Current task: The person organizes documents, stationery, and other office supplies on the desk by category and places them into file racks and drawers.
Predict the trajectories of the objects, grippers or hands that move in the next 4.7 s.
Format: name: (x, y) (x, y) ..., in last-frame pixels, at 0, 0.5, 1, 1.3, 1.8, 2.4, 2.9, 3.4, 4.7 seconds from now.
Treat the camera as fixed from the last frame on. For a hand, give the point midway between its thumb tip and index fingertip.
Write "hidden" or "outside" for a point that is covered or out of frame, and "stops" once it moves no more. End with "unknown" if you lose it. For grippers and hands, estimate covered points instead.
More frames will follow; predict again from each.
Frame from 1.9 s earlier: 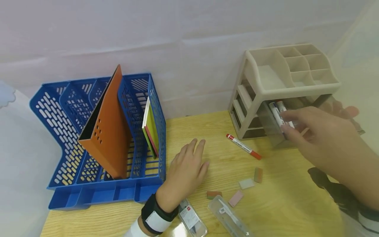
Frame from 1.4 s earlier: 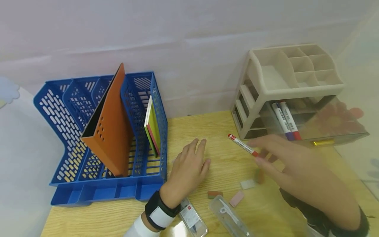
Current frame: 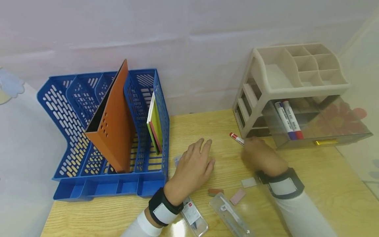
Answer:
red-capped whiteboard marker: (242, 141) (240, 141) (235, 143) (233, 146) (231, 147) (252, 139) (289, 133) (309, 124) hidden
left hand: (216, 151) (220, 153) (223, 155) (223, 155) (222, 154) (235, 157) (240, 161) (245, 166) (244, 168)
right hand: (251, 154) (250, 146) (244, 150) (238, 148) (235, 149) (256, 143) (294, 138) (317, 127) unknown

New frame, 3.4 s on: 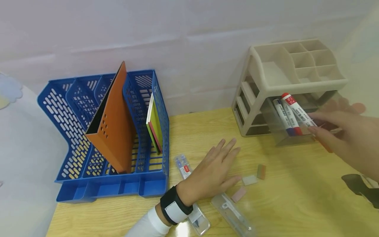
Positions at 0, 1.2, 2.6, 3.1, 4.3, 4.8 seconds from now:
red-capped whiteboard marker: (306, 120) hidden (301, 115) stops
translucent top drawer with gold handle: (311, 121) (311, 121) (311, 121) (311, 121) (315, 120) (310, 113)
left hand: (245, 164) (244, 165) (251, 155) (258, 161) (256, 184) (247, 186)

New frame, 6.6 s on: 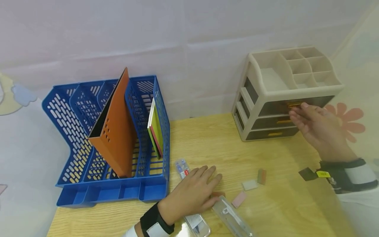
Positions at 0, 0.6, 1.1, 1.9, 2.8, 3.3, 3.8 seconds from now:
translucent middle drawer with gold handle: (283, 121) (283, 121) (285, 121) hidden (293, 133) (295, 137) (297, 140)
left hand: (226, 187) (225, 184) (224, 184) (219, 179) (224, 174) stops
right hand: (307, 106) (303, 123) (298, 123) unknown

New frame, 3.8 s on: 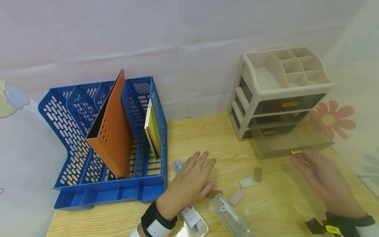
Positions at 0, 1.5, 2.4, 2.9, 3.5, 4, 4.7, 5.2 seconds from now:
orange and green eraser: (258, 174) hidden (258, 175) (259, 172) (275, 140) (274, 135) (267, 133) (264, 132)
left hand: (220, 172) (236, 171) (232, 172) (230, 172) (226, 174) (222, 175) (216, 176) (214, 177)
right hand: (309, 156) (258, 172) (262, 176) (262, 173) (276, 141) (276, 134) (267, 133) (266, 134)

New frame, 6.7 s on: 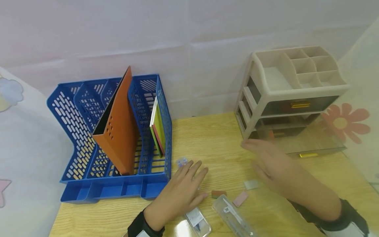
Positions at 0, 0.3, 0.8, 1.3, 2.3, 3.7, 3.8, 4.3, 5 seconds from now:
orange and green eraser: (219, 194) (219, 194) (219, 194) (216, 195) (218, 190) (232, 172) (236, 170) (250, 154) (284, 136)
right hand: (253, 156) (234, 175) (227, 194) (221, 198) (224, 191) (235, 170) (239, 167) (256, 153) (290, 135)

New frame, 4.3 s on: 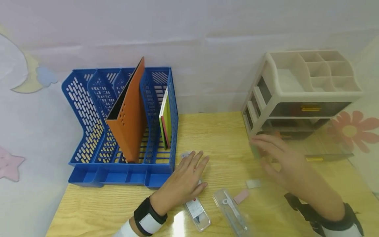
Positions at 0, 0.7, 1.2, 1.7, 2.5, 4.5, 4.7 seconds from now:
orange and green eraser: (256, 151) (290, 137) (287, 138) stops
left hand: (212, 172) (222, 172) (223, 171) (222, 168) (231, 173) (234, 189) (234, 186)
right hand: (261, 151) (297, 137) (292, 137) (289, 136) (268, 163) unknown

